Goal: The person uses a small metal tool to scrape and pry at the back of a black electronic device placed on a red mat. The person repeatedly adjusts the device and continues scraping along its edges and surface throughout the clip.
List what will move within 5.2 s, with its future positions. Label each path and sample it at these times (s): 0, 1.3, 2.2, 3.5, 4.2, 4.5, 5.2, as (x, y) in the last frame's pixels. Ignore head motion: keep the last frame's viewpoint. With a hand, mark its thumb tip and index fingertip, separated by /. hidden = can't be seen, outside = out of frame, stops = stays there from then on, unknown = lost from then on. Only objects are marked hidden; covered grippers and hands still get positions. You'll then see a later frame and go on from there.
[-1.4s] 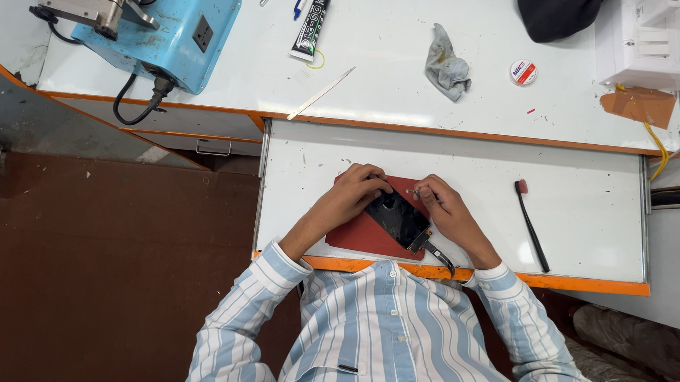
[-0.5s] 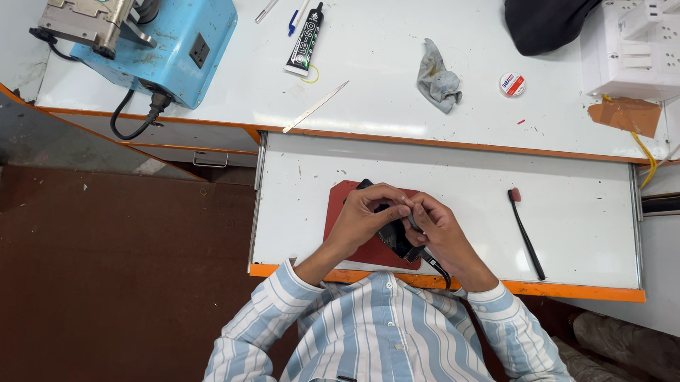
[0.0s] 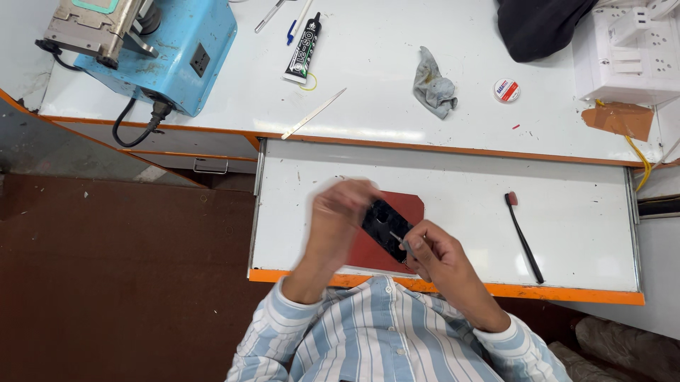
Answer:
small silver screwdriver: (407, 246) (414, 208) (415, 212) (414, 216) (414, 217) (412, 213) (418, 210)
left hand: (361, 197)/(359, 195) (361, 220)/(379, 190) (373, 205)/(387, 190) (373, 208)/(387, 193) (376, 204)/(387, 196) (375, 203)/(387, 196) (394, 208)/(406, 201)
right hand: (415, 238)/(410, 255) (418, 218)/(410, 207) (424, 220)/(412, 206) (406, 229)/(415, 212) (409, 229)/(417, 216) (411, 214)/(416, 211) (408, 212)/(415, 202)

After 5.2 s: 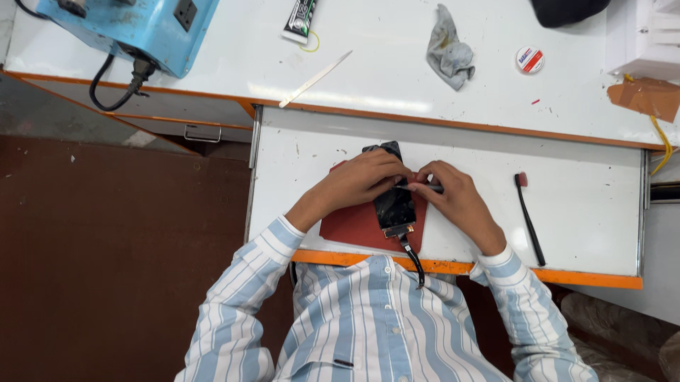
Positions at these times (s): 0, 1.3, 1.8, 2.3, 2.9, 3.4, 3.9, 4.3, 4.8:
small silver screwdriver: (421, 188) (421, 169) (420, 180) (421, 183) stops
left hand: (397, 185)/(410, 178) (416, 179)/(413, 172) (414, 188)/(407, 180) (415, 189)/(407, 183) (415, 196)/(407, 183) (415, 192)/(404, 186) (411, 203)/(406, 186) (414, 201)/(407, 188) (415, 195)/(405, 186)
right hand: (410, 189)/(418, 179) (433, 172)/(432, 159) (430, 179)/(428, 165) (426, 185)/(423, 177) (429, 183)/(433, 191) (428, 188)/(424, 181) (423, 184)/(431, 198) (428, 183)/(430, 194) (420, 199)/(420, 181)

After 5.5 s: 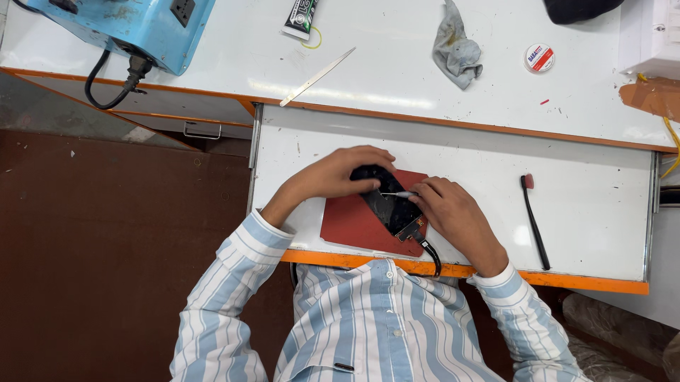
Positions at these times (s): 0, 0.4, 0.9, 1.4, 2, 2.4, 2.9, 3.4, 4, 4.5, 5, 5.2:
black phone display with ribbon cable: (387, 201) (386, 197) (389, 193) (392, 188) (390, 188) (388, 188) (387, 186) (389, 186) (380, 192) stops
left hand: (375, 187)/(390, 171) (371, 207)/(385, 161) (382, 208)/(377, 162) (387, 207)/(370, 169) (372, 207)/(368, 166) (372, 207)/(368, 169) (373, 207)/(369, 172) (373, 206)/(369, 171) (348, 209)/(351, 194) (306, 286)/(301, 295) (330, 273)/(325, 255) (318, 264)/(318, 249)

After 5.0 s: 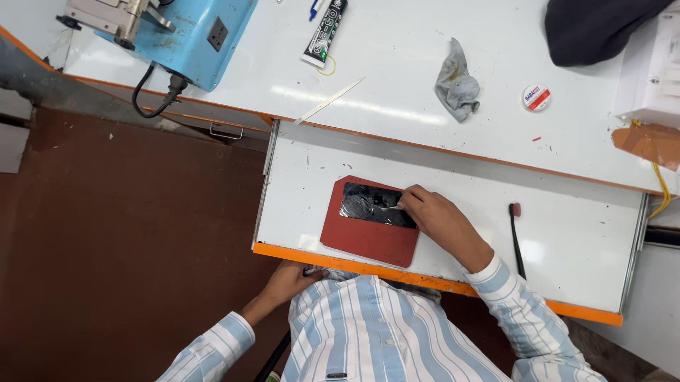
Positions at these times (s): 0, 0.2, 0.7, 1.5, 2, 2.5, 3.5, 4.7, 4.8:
small silver screwdriver: (401, 207) (406, 209) (408, 204) (406, 198) (413, 193) (412, 196) (410, 205) (404, 205) (404, 204)
left hand: (328, 272)/(326, 255) (318, 263)/(320, 248) (294, 224)/(294, 211) (367, 188)/(372, 184) (412, 211)/(411, 195) (420, 184)/(419, 179) (368, 213)/(369, 187) stops
right hand: (401, 208)/(405, 206) (404, 219)/(407, 207) (404, 215)/(408, 202) (404, 198)/(408, 194) (408, 186)/(417, 182) (414, 197)/(414, 188) (412, 212)/(414, 201) (405, 211)/(409, 203) (406, 205)/(413, 204)

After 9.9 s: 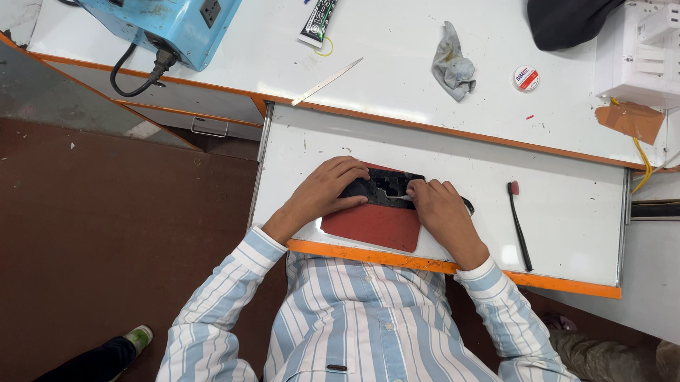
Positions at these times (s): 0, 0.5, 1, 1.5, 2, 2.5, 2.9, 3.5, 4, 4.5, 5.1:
right hand: (410, 195)/(414, 193) (420, 196)/(411, 186) (412, 202)/(411, 192) (413, 204)/(411, 192) (415, 203)/(411, 191) (409, 207)/(413, 196) (410, 197)/(413, 189) (406, 204)/(412, 190) (406, 208)/(411, 189) (410, 206)/(414, 190) (412, 213)/(416, 195)

